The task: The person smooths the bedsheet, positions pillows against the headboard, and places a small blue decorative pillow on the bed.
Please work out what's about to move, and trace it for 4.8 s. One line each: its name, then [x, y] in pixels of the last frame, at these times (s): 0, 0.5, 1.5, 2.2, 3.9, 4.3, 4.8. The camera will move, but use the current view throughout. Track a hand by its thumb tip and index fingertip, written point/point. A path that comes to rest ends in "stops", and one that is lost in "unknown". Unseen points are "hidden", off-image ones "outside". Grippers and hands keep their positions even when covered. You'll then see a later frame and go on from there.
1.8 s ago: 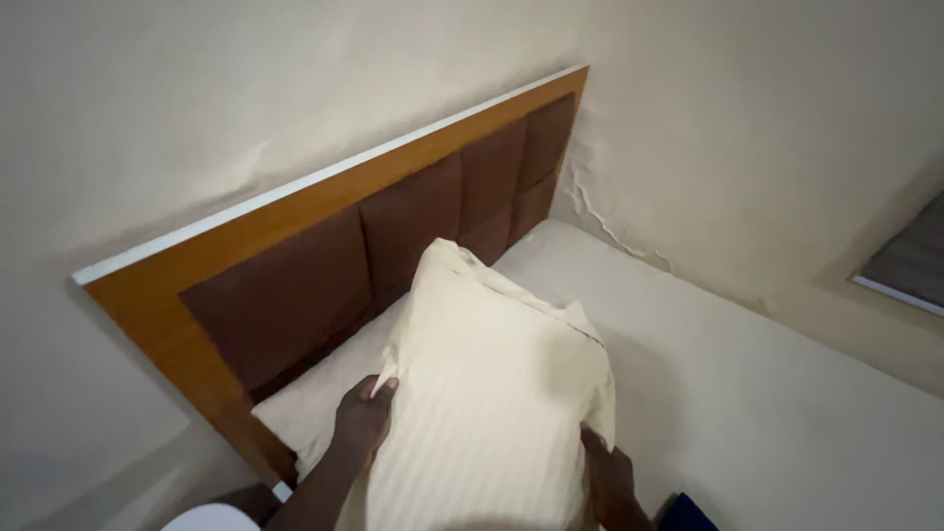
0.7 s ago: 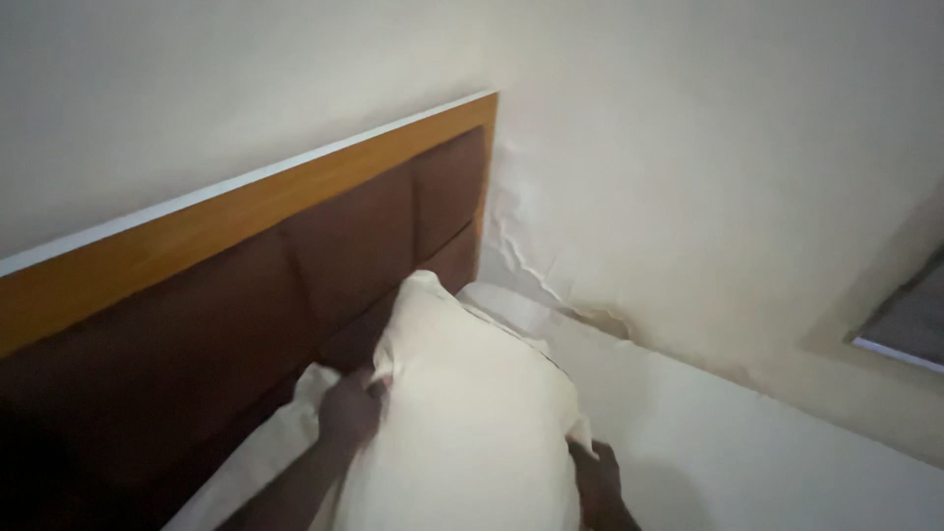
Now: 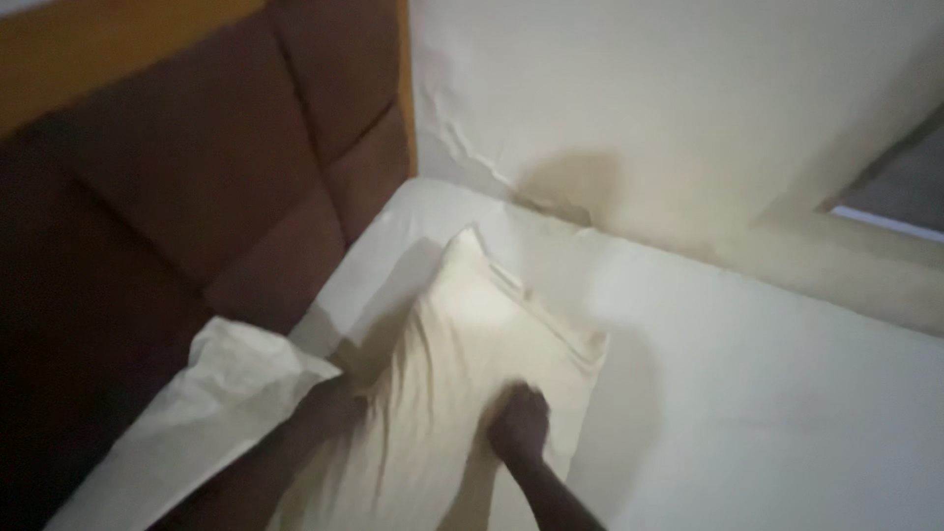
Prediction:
cream pillow: [457, 413] [471, 420] [382, 343] [465, 377] [375, 295] [373, 300] [358, 305]
left hand: [364, 397]/[362, 383] [317, 443]/[316, 445] [271, 399]/[321, 415] [399, 389]/[378, 393] [242, 323]/[236, 320] [222, 351]/[210, 333] [263, 421]/[245, 421]
right hand: [501, 397]/[514, 385] [422, 438]/[384, 406] [542, 278]/[528, 276] [522, 391]/[531, 421] [414, 429]/[414, 414] [407, 412]/[442, 394] [387, 445]/[385, 419]

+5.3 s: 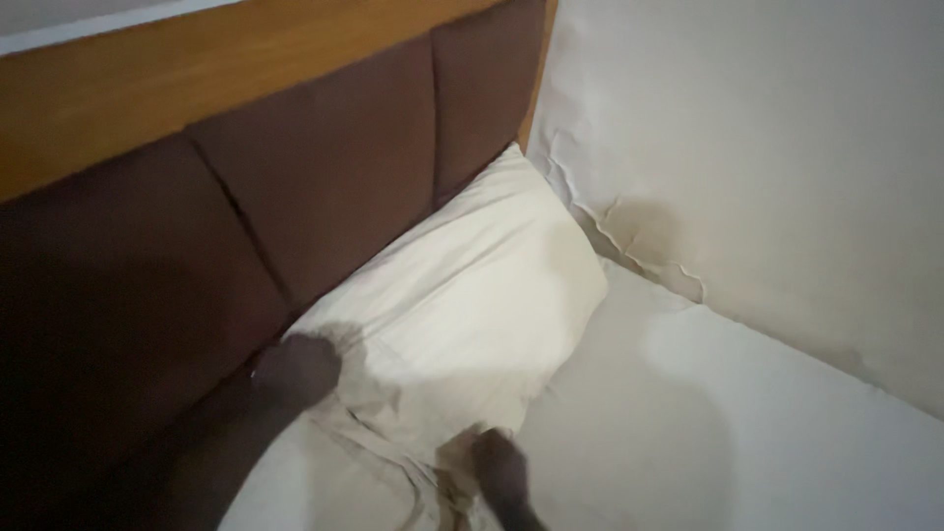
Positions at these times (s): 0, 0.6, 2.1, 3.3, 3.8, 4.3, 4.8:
cream pillow: [457, 310] [464, 288] [462, 280] [507, 463] stops
left hand: [326, 360]/[315, 368] [323, 277]/[321, 280] [360, 322]/[355, 284] outside/[219, 512] outside outside outside
right hand: [483, 440]/[486, 441] [515, 437]/[505, 450] [503, 399]/[535, 375] outside outside outside outside

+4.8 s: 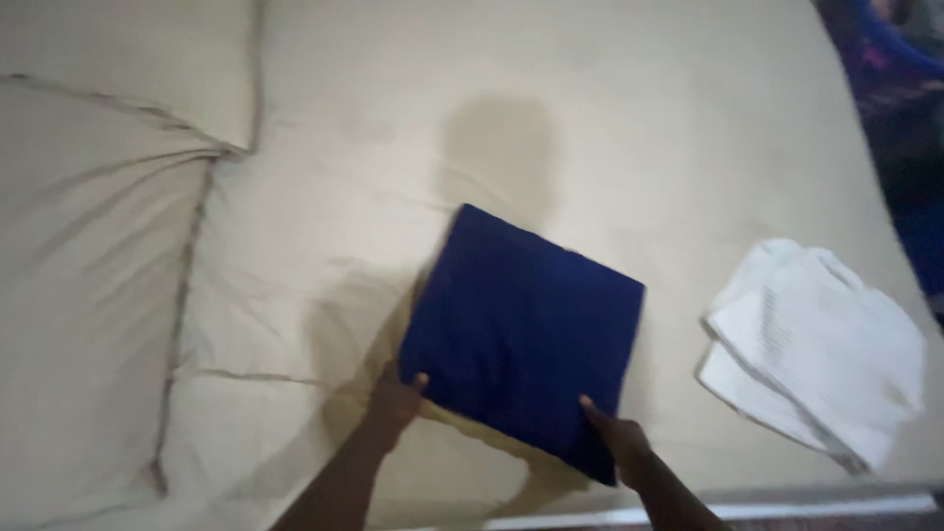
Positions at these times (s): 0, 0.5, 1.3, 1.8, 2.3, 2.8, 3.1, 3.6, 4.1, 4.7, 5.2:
dark blue flat cushion: [524, 336] [545, 393] outside outside stops
folded white knit garment: [814, 351] [814, 351] [814, 351] [814, 351] [814, 351] [814, 351] [763, 394] [751, 384] outside outside outside
left hand: [431, 375]/[402, 363] [445, 396]/[428, 394] outside outside outside [854, 422]/[833, 436] [782, 346]/[764, 359] [774, 356]/[751, 367] outside outside outside
right hand: [584, 400]/[590, 428] [620, 458]/[626, 446] outside outside outside [903, 526]/[896, 522] [824, 442]/[827, 454] [799, 405]/[779, 396] outside outside outside

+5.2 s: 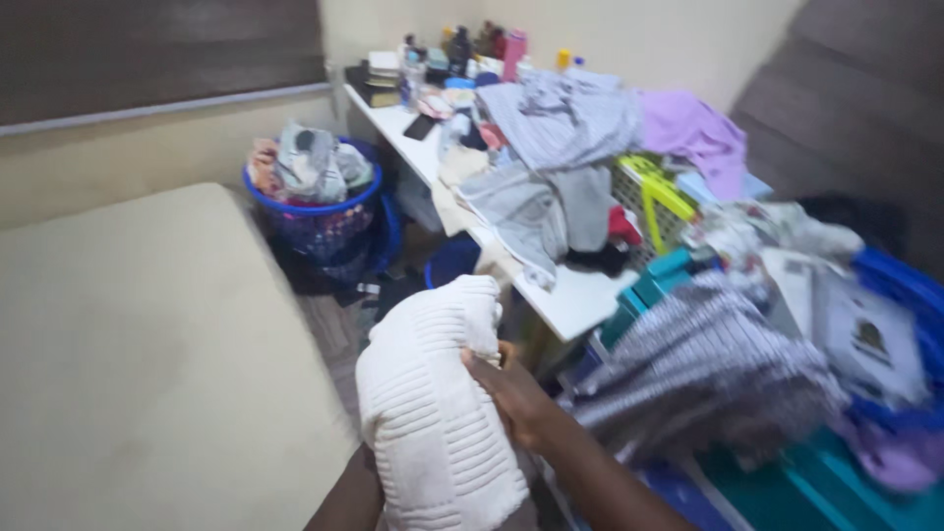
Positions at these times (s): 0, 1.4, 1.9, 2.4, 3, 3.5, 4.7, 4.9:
folded white knit garment: [440, 406] [322, 126] [320, 154] stops
cream bedsheet: [147, 369] [147, 369] [147, 369] [147, 369] [147, 369] [147, 369] [111, 469] [133, 461]
left hand: [415, 349]/[457, 348] [276, 88]/[278, 113] [204, 202]/[226, 222] [128, 345]/[162, 351] outside outside outside outside
right hand: [467, 356]/[468, 351] [343, 58]/[338, 77] [257, 164]/[262, 180] [187, 279]/[200, 300] [189, 451]/[210, 461] [208, 434]/[213, 415] [222, 505]/[203, 472] outside

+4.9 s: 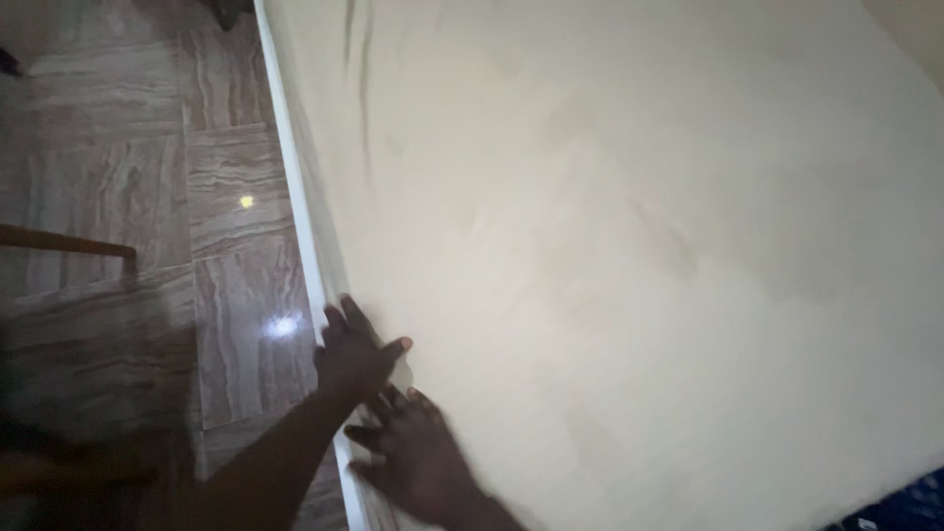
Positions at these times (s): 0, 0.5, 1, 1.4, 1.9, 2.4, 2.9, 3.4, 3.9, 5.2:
cream bedsheet: [605, 236] [608, 282] [621, 291] [611, 276] [604, 275] [603, 272] [604, 276] [637, 294] [644, 269] [511, 180]
left hand: [409, 340]/[345, 294] [476, 323]/[464, 281] outside [628, 405]/[624, 369] [608, 434]/[609, 379] [623, 467]/[629, 403] [620, 465]/[619, 402] [574, 481]/[569, 424] [470, 367]/[429, 323] [321, 316]/[311, 323]
right hand: [362, 482]/[381, 415] [455, 512]/[473, 434] [589, 438]/[613, 401] [709, 530]/outside [741, 489]/[805, 497] [773, 480]/[829, 513] [740, 496]/[791, 510] outside/[609, 499] [564, 408]/[612, 375] [316, 286]/[327, 235]

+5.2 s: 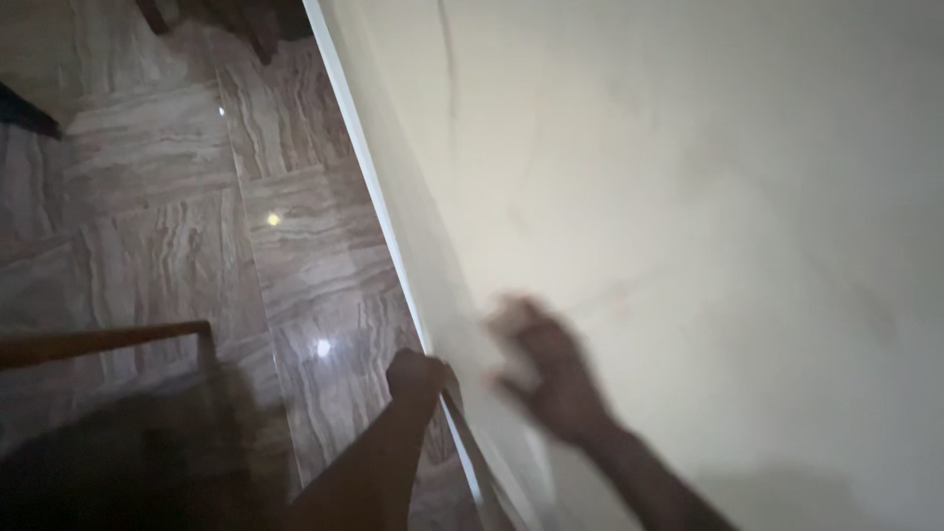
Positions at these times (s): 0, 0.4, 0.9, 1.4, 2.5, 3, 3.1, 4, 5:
cream bedsheet: [679, 236] [660, 190] [658, 72] [652, 37] [556, 5] outside outside outside outside
left hand: [441, 367]/[429, 374] [440, 303]/[421, 303] [568, 221]/[573, 188] [480, 94]/[448, 57] [372, 135]/[370, 145] [350, 95]/[344, 91] [345, 77]/[348, 64] [336, 62]/[346, 70] outside
right hand: [496, 380]/[504, 320] [516, 259]/[544, 219] [488, 286]/[482, 278] [717, 167]/[760, 160] [369, 101]/[381, 41] [427, 29]/[455, 2] [385, 47]/[392, 8] [354, 47]/[340, 10] outside

